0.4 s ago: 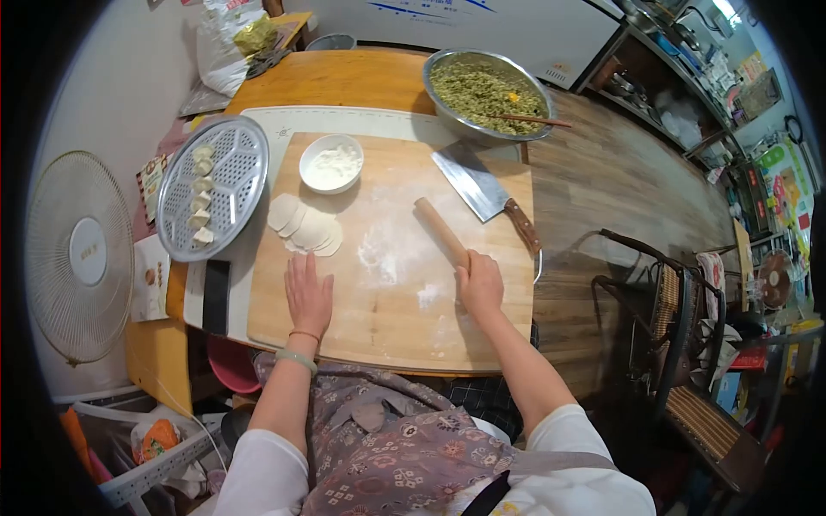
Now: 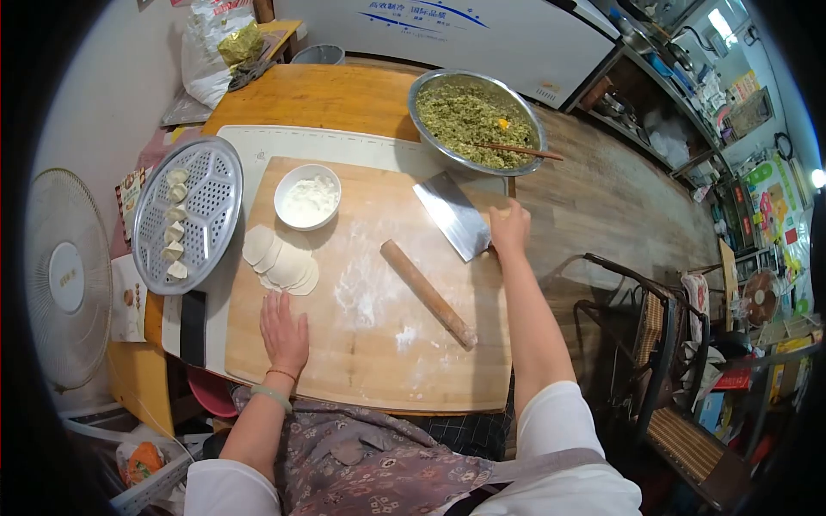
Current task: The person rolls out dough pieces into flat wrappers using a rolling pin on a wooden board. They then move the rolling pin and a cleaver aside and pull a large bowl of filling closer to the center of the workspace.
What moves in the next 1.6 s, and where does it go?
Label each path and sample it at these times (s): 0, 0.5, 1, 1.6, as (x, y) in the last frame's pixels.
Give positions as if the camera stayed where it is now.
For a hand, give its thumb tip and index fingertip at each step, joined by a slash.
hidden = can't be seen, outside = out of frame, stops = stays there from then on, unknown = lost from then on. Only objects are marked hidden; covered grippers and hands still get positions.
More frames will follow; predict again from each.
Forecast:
cleaver with wooden handle: (466, 230) (439, 212) (391, 192) (391, 192)
right hand: (490, 214)/(507, 204) (470, 243)/(469, 217) (507, 164)/(496, 178) (504, 165)/(500, 170)

